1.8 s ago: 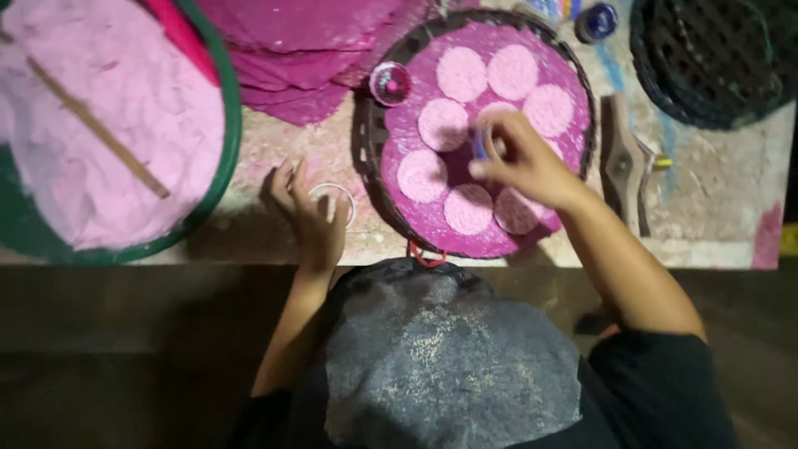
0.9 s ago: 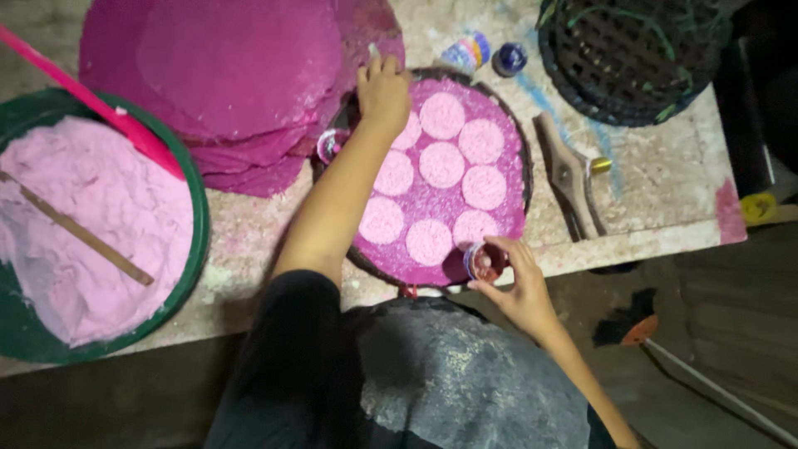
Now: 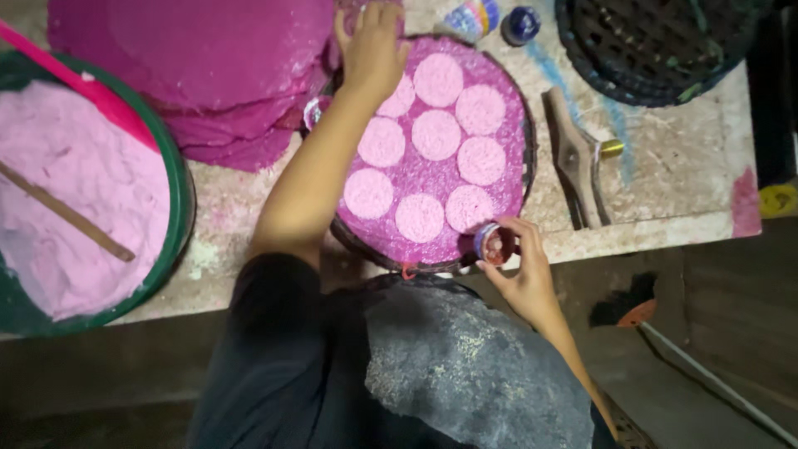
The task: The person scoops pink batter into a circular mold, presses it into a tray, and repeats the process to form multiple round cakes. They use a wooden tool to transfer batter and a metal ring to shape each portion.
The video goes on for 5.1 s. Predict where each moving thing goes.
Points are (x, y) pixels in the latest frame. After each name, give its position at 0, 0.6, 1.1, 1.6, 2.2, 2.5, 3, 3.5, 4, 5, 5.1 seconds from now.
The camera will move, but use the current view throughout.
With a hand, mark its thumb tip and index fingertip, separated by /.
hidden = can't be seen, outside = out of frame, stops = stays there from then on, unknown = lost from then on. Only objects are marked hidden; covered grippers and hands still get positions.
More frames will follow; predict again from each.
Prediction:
woven tray of pink cakes: (424, 152) (424, 152) (424, 152) (424, 152) (424, 152) (424, 152) (408, 155) (405, 157) (398, 159) (685, 240) (666, 228)
small blue cup: (484, 243) (437, 244) stops
small red-brown cup: (499, 244) (499, 182) (510, 106) (505, 87) (443, 49) (441, 57) stops
wooden press with brass nozzle: (577, 157) (577, 157) (577, 157) (577, 157) (577, 157) (577, 157) (577, 157) (577, 157) (577, 157) (577, 157) (562, 147)
left hand: (407, 44)/(400, 12) (339, 146)/(303, 92) (335, 140)/(299, 87) (304, 183)/(277, 152) (332, 190)/(305, 161) (297, 140)/(282, 118) (335, 28)/(341, 25) (368, 25)/(372, 34) (339, 41)/(340, 57) (574, 175)/(575, 170) (554, 177)/(548, 174)
right hand: (480, 262)/(503, 222) (492, 196)/(522, 156) (490, 102)/(539, 67) (493, 89)/(535, 54) (454, 66)/(499, 18) (536, 147)/(559, 131) (465, 262)/(444, 252) (464, 259)/(456, 240) (477, 239)/(480, 217) (720, 351)/(734, 337) (723, 328)/(736, 314)

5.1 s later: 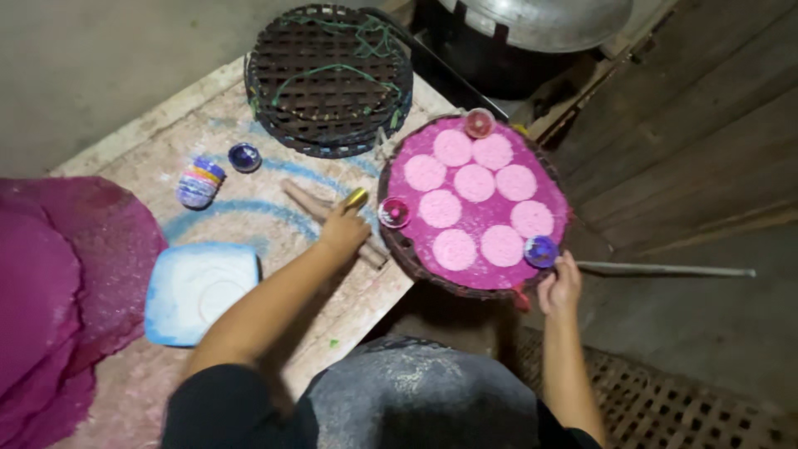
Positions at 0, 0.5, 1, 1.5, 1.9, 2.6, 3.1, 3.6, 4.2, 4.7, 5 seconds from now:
woven tray of pink cakes: (474, 205) (443, 200) (439, 184) stops
small blue cup: (540, 252) (540, 252) hidden hidden hidden (504, 226) (477, 256) (507, 229) (511, 214) stops
small red-brown cup: (479, 122) (479, 122) (450, 98) (439, 107) (433, 113) stops
small magenta cup: (394, 212) (394, 212) (388, 214) (378, 201) (379, 197) (364, 197) stops
wooden press with brass nozzle: (330, 217) (305, 217) stops
dark woven tray with green string: (329, 79) (329, 79) (329, 79) (329, 79) (329, 79) (329, 79) (329, 79) (329, 79) (329, 79) (320, 58) (297, 43)
left hand: (368, 231)/(365, 231) (371, 248)/(365, 219) (389, 243)/(374, 208) (389, 226)/(368, 194) (388, 221)/(365, 189) (278, 285)/(250, 267) (255, 302)/(227, 280) (242, 306)/(214, 286) (167, 371)/(118, 370) outside (155, 425)/(117, 429)
right hand: (559, 244)/(560, 227) (525, 225)/(518, 213) (421, 140)/(441, 104) (420, 125)/(448, 90) (414, 133)/(430, 97) (496, 246)/(510, 211) (474, 270)/(484, 235) (498, 242)/(520, 214) (319, 194)/(318, 169) (323, 129)/(319, 111) (303, 74)/(298, 51)

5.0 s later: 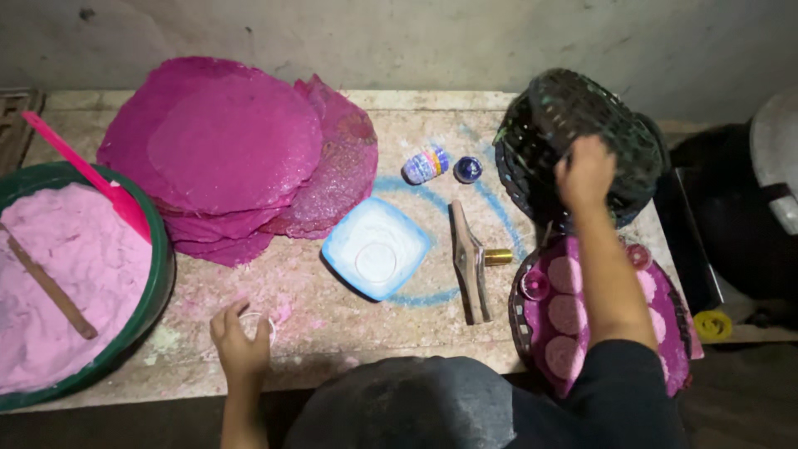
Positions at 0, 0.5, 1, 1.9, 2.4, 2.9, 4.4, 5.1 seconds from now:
dark woven tray with blue rim: hidden hidden hidden (609, 90) (549, 70) (370, 235) (360, 249) (481, 182)
dark woven tray with green string: (581, 135) (574, 148) (580, 132) (565, 140) (555, 145) stops
round magenta liner sheet: (222, 135) (222, 135) (222, 135) (222, 135) (222, 135) (222, 135) (364, 234) (486, 178)
left hand: (264, 320)/(245, 302) (284, 312)/(267, 293) (283, 300)/(269, 277) (289, 285)/(275, 264) (300, 282)/(286, 258) (274, 251)/(298, 239) (422, 276)/(431, 259) (331, 271)/(334, 259)
right hand: (561, 156)/(575, 139) (510, 201)/(529, 169) (539, 173)/(566, 159) (636, 63)/(643, 54) (675, 21)/outside (452, 288)/(453, 290) (436, 317)/(439, 287) (539, 284)/(544, 267)

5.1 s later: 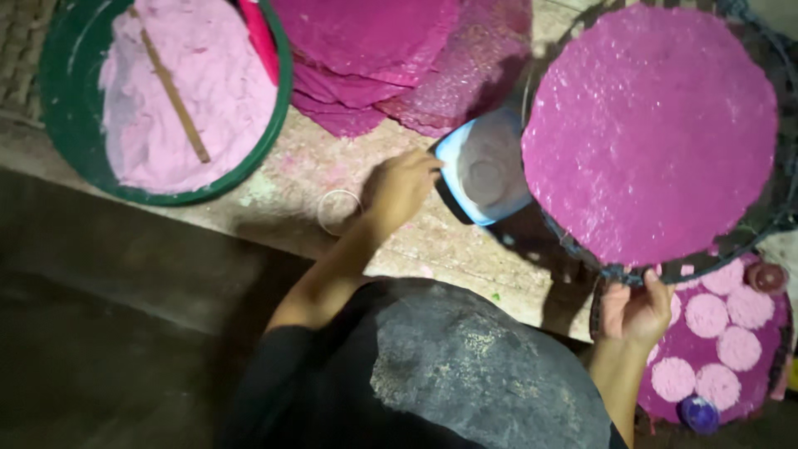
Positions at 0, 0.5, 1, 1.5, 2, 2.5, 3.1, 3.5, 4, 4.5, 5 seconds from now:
wooden press with brass nozzle: (590, 223) (590, 223) (590, 223) (590, 223) (590, 223) (590, 223) (605, 209) (404, 212) (313, 378) (271, 275) (217, 211)
dark woven tray with blue rim: (661, 140) (716, 189) (666, 183) (536, 157) (528, 126) (476, 163) (475, 156) stops
round magenta liner sheet: (651, 135) (697, 187) (653, 177) (530, 158) (519, 129) (470, 166) (472, 159) stops
white ring mold: (486, 182) (502, 152) (523, 113) (525, 164) (525, 164) (525, 164) (451, 201) (444, 201) (436, 202) stops
left hand: (433, 179)/(441, 167) (467, 151)/(463, 153) (496, 109)/(484, 115) (351, 169)/(344, 142) (395, 164)/(397, 155) (340, 155)/(370, 151) (435, 227)/(442, 213) (423, 240)/(443, 203) (330, 357)/(339, 337) (288, 297)/(332, 275) (294, 231)/(294, 225)
right hand: (649, 272)/(665, 258) (666, 328)/(690, 311) (642, 303)/(670, 284) (575, 271)/(591, 242) (579, 260)/(589, 225) (528, 257)/(534, 237) (575, 259)/(628, 234) (486, 295)/(493, 268) (394, 382)/(427, 335) (482, 226)/(480, 216) (328, 225)/(288, 141)

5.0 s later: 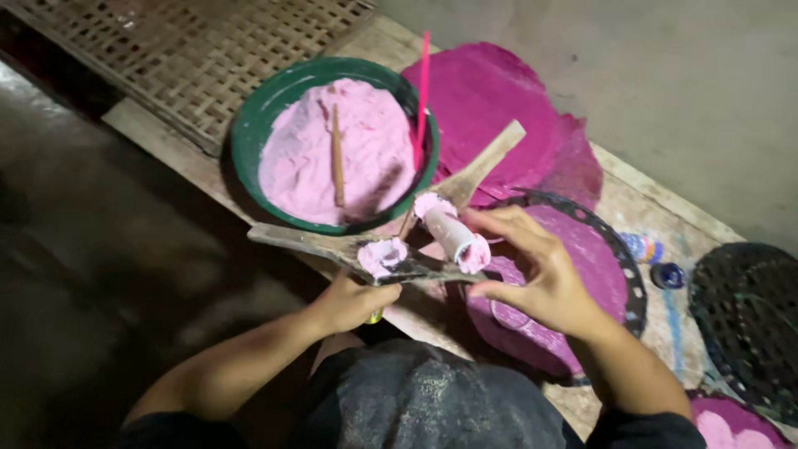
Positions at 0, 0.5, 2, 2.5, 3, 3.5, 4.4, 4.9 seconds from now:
wooden press with brass nozzle: (393, 249) (274, 166) (250, 160) (260, 149) (252, 145) (248, 106) (265, 141) (275, 150)
flat wooden batter stick: (337, 156) (337, 156) (316, 169) (340, 137) (312, 142) (341, 149) (302, 145) (289, 138)
left hand: (392, 288)/(392, 283) (289, 188)/(292, 173) (280, 165)/(282, 169) (286, 158)/(272, 123) (281, 152)/(274, 127) (279, 122)/(241, 62) (283, 154)/(276, 112) (291, 164)/(285, 117)
right hand: (474, 291)/(475, 217) (352, 173)/(328, 146) (333, 183)/(321, 171) (343, 133)/(334, 128) (341, 150)/(337, 141) (347, 170)/(341, 147) (353, 159)/(348, 150) (315, 158)/(313, 146)

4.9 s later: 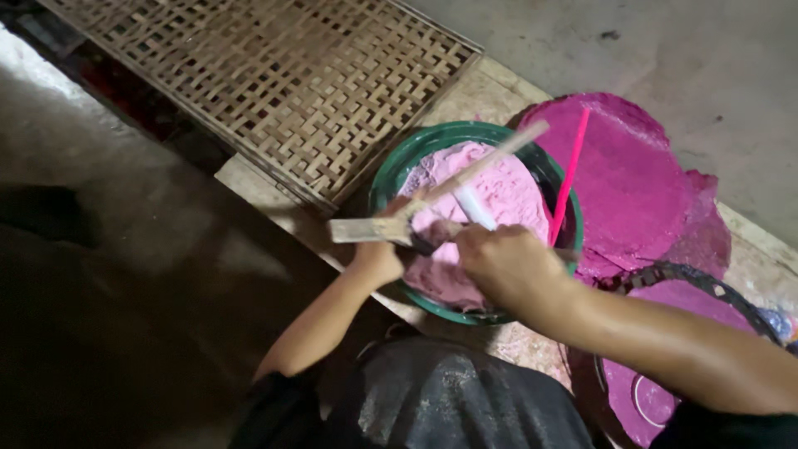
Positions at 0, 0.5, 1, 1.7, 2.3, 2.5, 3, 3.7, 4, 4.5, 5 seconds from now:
wooden press with brass nozzle: (401, 222) (378, 168) (363, 140) outside (795, 414) outside (749, 407) (703, 374) (684, 372) (690, 356) (694, 370)
white ring mold: (656, 399) (656, 399) (656, 399) (656, 399) (656, 399) (643, 402) (647, 374) stops
flat wooden batter stick: (446, 232) (423, 241) (454, 247) (473, 234) stops
left hand: (418, 237)/(415, 189) (417, 185)/(391, 139) (391, 166)/(376, 130) outside/(716, 422) (733, 401)/(734, 359) (630, 383)/(626, 357) (692, 296)/(722, 302) (626, 280)/(646, 282) (606, 275)/(625, 282) (629, 256)/(647, 269) (627, 270)/(644, 284)
right hand: (482, 259)/(479, 246) (461, 257)/(453, 230) (465, 259)/(457, 235) outside outside outside outside (753, 421)/(702, 438) (729, 412)/outside (726, 400)/(706, 423) (729, 411)/outside

